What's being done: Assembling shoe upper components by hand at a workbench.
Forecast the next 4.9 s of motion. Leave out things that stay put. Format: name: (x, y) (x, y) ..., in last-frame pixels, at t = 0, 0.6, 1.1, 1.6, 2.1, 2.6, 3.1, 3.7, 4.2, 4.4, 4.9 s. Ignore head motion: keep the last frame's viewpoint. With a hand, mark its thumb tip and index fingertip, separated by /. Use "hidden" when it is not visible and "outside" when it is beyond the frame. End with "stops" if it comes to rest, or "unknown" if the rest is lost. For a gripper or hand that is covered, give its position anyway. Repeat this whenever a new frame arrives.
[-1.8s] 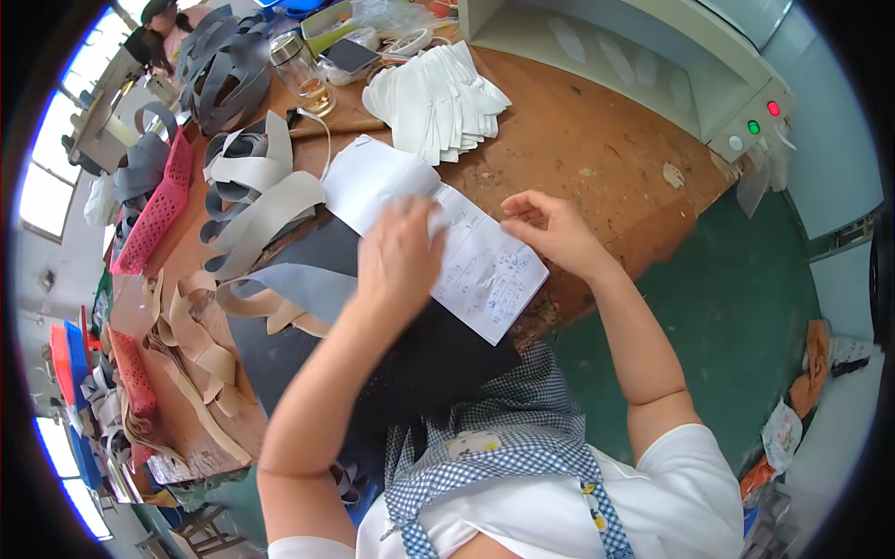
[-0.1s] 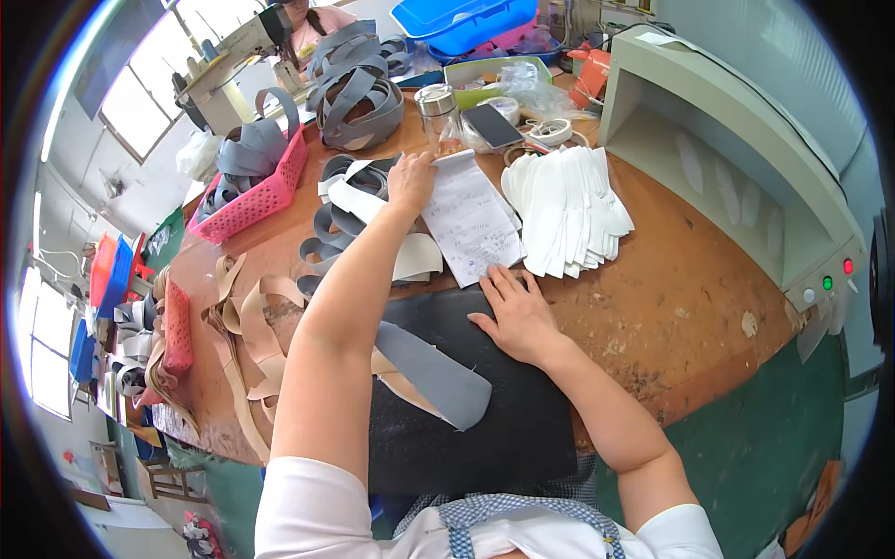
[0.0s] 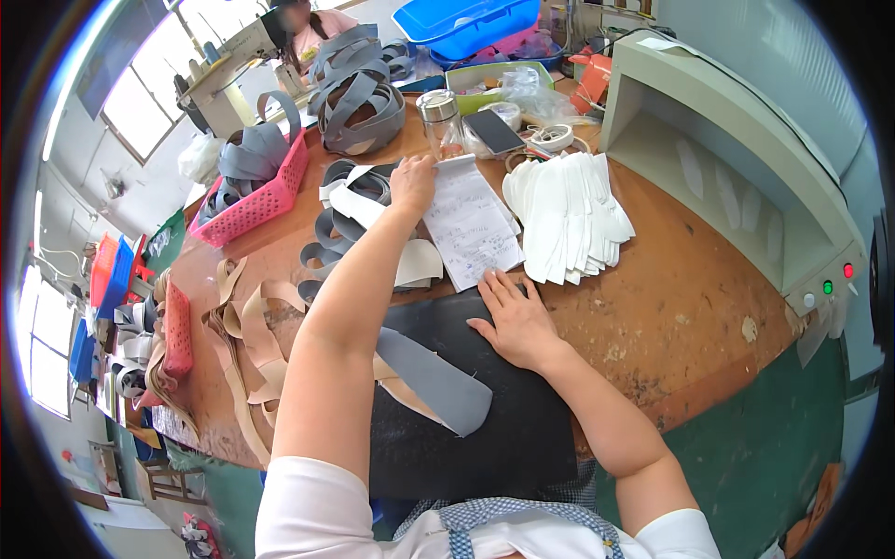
blue-gray shoe upper loop with tan lining: (424, 382) (424, 382) (424, 382) (413, 395) (396, 402) (407, 391) (420, 386) (407, 381) (401, 388) stops
left hand: (435, 171)/(434, 163) (454, 300)/(468, 279) (393, 379)/(389, 376) (486, 432)/(471, 413) (453, 451)/(444, 439) (466, 449)/(458, 431) (476, 443)/(469, 427) (467, 442)/(453, 432) (461, 443)/(444, 440) (462, 439)/(443, 441) (455, 440)/(444, 441)
right hand: (472, 321)/(485, 280) (470, 317)/(482, 278) (494, 315)/(494, 304) (487, 407)/(481, 393) (464, 438)/(454, 420) (484, 425)/(468, 412) (500, 415)/(485, 402) (476, 424)/(467, 402) (461, 425)/(455, 411) (467, 416)/(454, 408) (478, 403)/(458, 408)

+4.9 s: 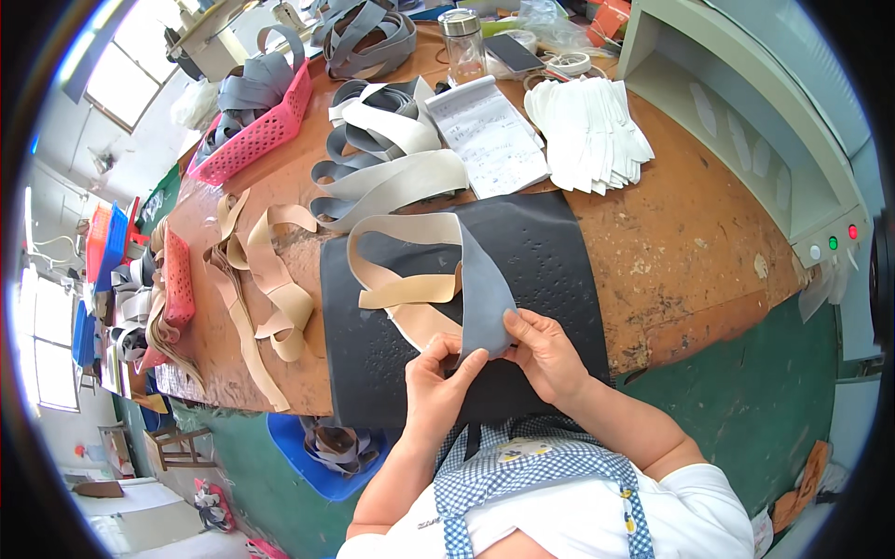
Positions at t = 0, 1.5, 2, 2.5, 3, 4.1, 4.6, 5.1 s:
blue-gray shoe upper loop with tan lining: (441, 286) (448, 305) (453, 289) (440, 308) (432, 332) (407, 316) (450, 297) (454, 294)
left hand: (487, 355)/(474, 357) (516, 373)/(500, 330) (454, 379)/(465, 336) (455, 354)/(437, 328) (443, 359)/(453, 336) (429, 335)/(407, 299) (441, 345)/(436, 324) (447, 339)/(437, 317)
right hand: (511, 312)/(489, 319) (483, 285)/(497, 246) (531, 239)/(524, 225) (477, 343)/(467, 329) (500, 383)/(495, 370) (455, 328)/(457, 314) (475, 351)/(479, 342) (482, 346)/(482, 338)

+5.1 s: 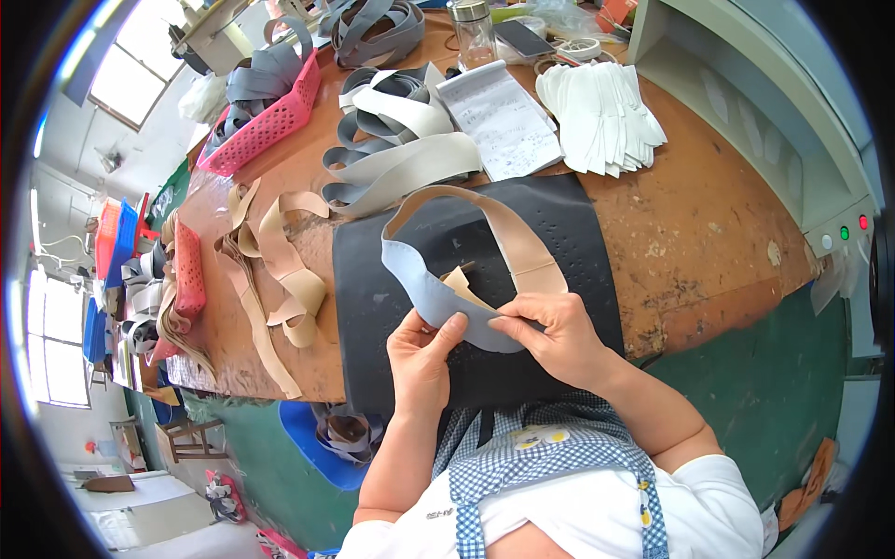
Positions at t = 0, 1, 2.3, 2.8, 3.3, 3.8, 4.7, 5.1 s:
left hand: (462, 320)/(452, 298) (469, 332)/(459, 313) (459, 327)/(455, 311) (462, 334)/(453, 316) (462, 329)/(460, 311) (463, 329)/(461, 312) (467, 338)/(463, 312) (455, 331)/(451, 310)
right hand: (497, 327)/(497, 319) (493, 332)/(491, 321) (496, 333)/(500, 327) (498, 336)/(500, 331) (492, 336)/(489, 333) (489, 320)/(479, 323) (475, 300)/(485, 314) (478, 344)/(488, 336)

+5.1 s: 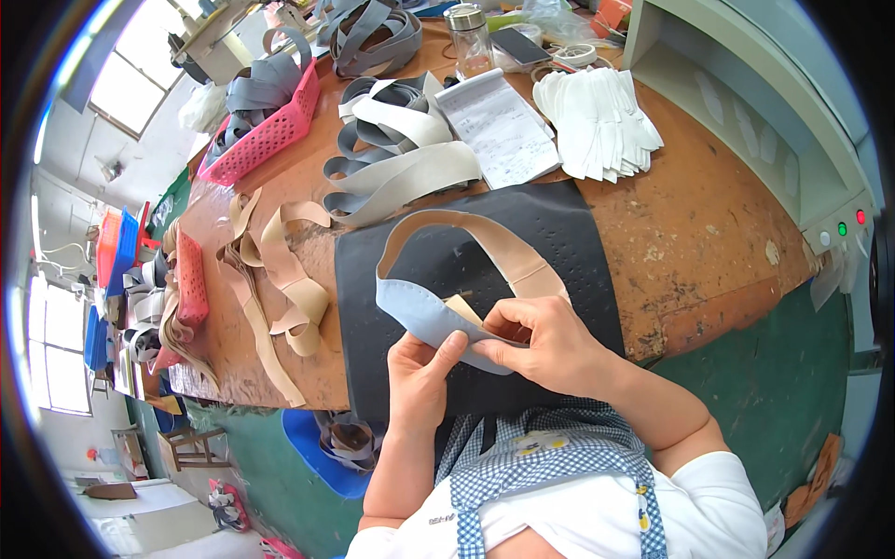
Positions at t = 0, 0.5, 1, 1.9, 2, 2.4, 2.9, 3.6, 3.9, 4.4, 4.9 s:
blue-gray shoe upper loop with tan lining: (459, 291) (457, 293) (457, 297) (456, 297) (457, 297) (456, 297) (458, 297) (491, 310) (474, 303) (487, 296) (484, 299)
left hand: (457, 339)/(453, 318) (451, 334)/(449, 316) (455, 334)/(448, 319) (457, 333)/(447, 320) (459, 335)/(451, 321) (442, 327)/(435, 317) (444, 333)/(437, 318) (499, 376)/(494, 356) (455, 340)/(447, 323) (452, 333)/(451, 319) (452, 331)/(446, 316)
right hand: (480, 351)/(489, 343) (483, 345)/(489, 339) (485, 344)/(483, 335) (477, 337)/(479, 331) (479, 338)/(479, 334) (482, 341)/(481, 338) (474, 334)/(482, 335) (450, 298)/(449, 284) (475, 370)/(491, 358) (489, 347)/(495, 351) (491, 345)/(499, 351)

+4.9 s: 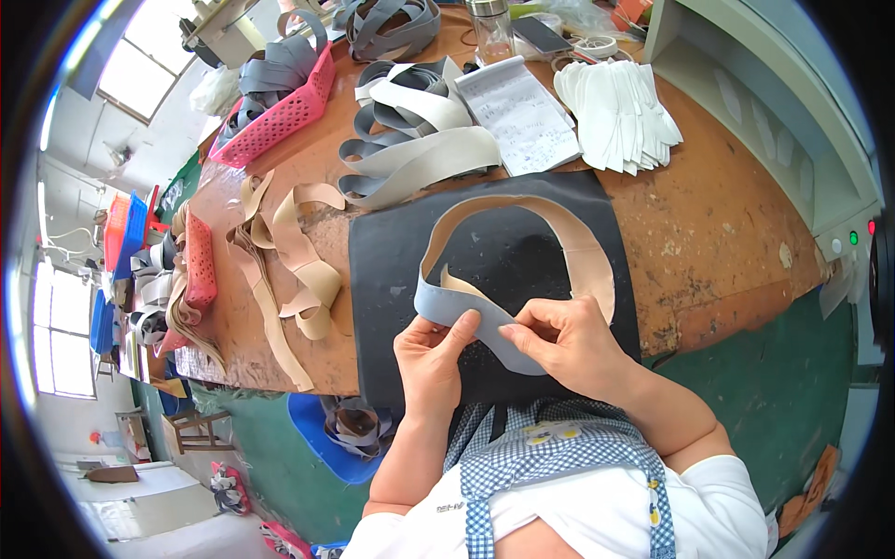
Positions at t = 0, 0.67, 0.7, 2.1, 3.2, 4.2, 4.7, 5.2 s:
blue-gray shoe upper loop with tan lining: (503, 285) (509, 288) (509, 288) (523, 287) (419, 220) (480, 291) (480, 293) (470, 292)
left hand: (470, 317)/(464, 302) (464, 312)/(455, 298) (464, 313)/(455, 297) (462, 305)/(456, 310) (484, 304)/(504, 274) (523, 348)/(509, 326) (491, 344)/(488, 338) (495, 359)/(493, 358)
right hand: (509, 332)/(517, 340) (510, 327)/(514, 333) (509, 328)/(513, 333) (495, 328)/(501, 327) (541, 224)/(521, 196) (568, 337)/(549, 320) (557, 354)/(542, 335) (528, 359)/(512, 344)

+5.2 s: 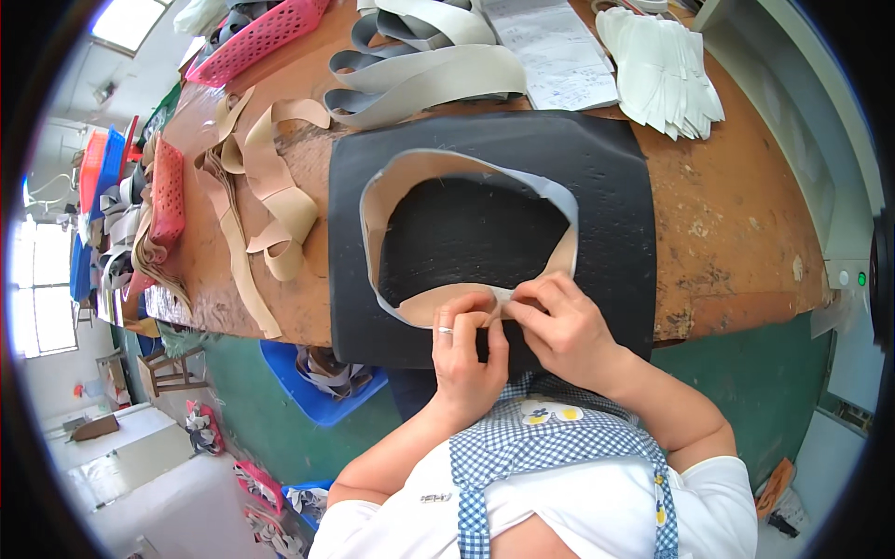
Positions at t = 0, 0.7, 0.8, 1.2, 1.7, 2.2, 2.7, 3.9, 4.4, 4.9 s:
blue-gray shoe upper loop with tan lining: (467, 238) (404, 266) (408, 264) (396, 299) (388, 284) (449, 290) (451, 293) (457, 296) stops
left hand: (490, 319)/(488, 319) (439, 341)/(454, 327) (414, 342)/(425, 326) (391, 321)/(404, 322) (406, 348)/(416, 314) (480, 323)/(484, 293) (476, 296)/(468, 267) (467, 320)/(463, 292) (465, 322)/(453, 285) (467, 317)/(453, 283)
right hand: (527, 323)/(512, 305) (475, 311)/(465, 303) (494, 296)/(486, 289) (464, 291)/(462, 281) (435, 307)/(438, 285) (507, 293)/(502, 271) (519, 302)/(510, 294) (509, 303)/(503, 274) (507, 286)/(497, 270) (514, 289)/(504, 273)

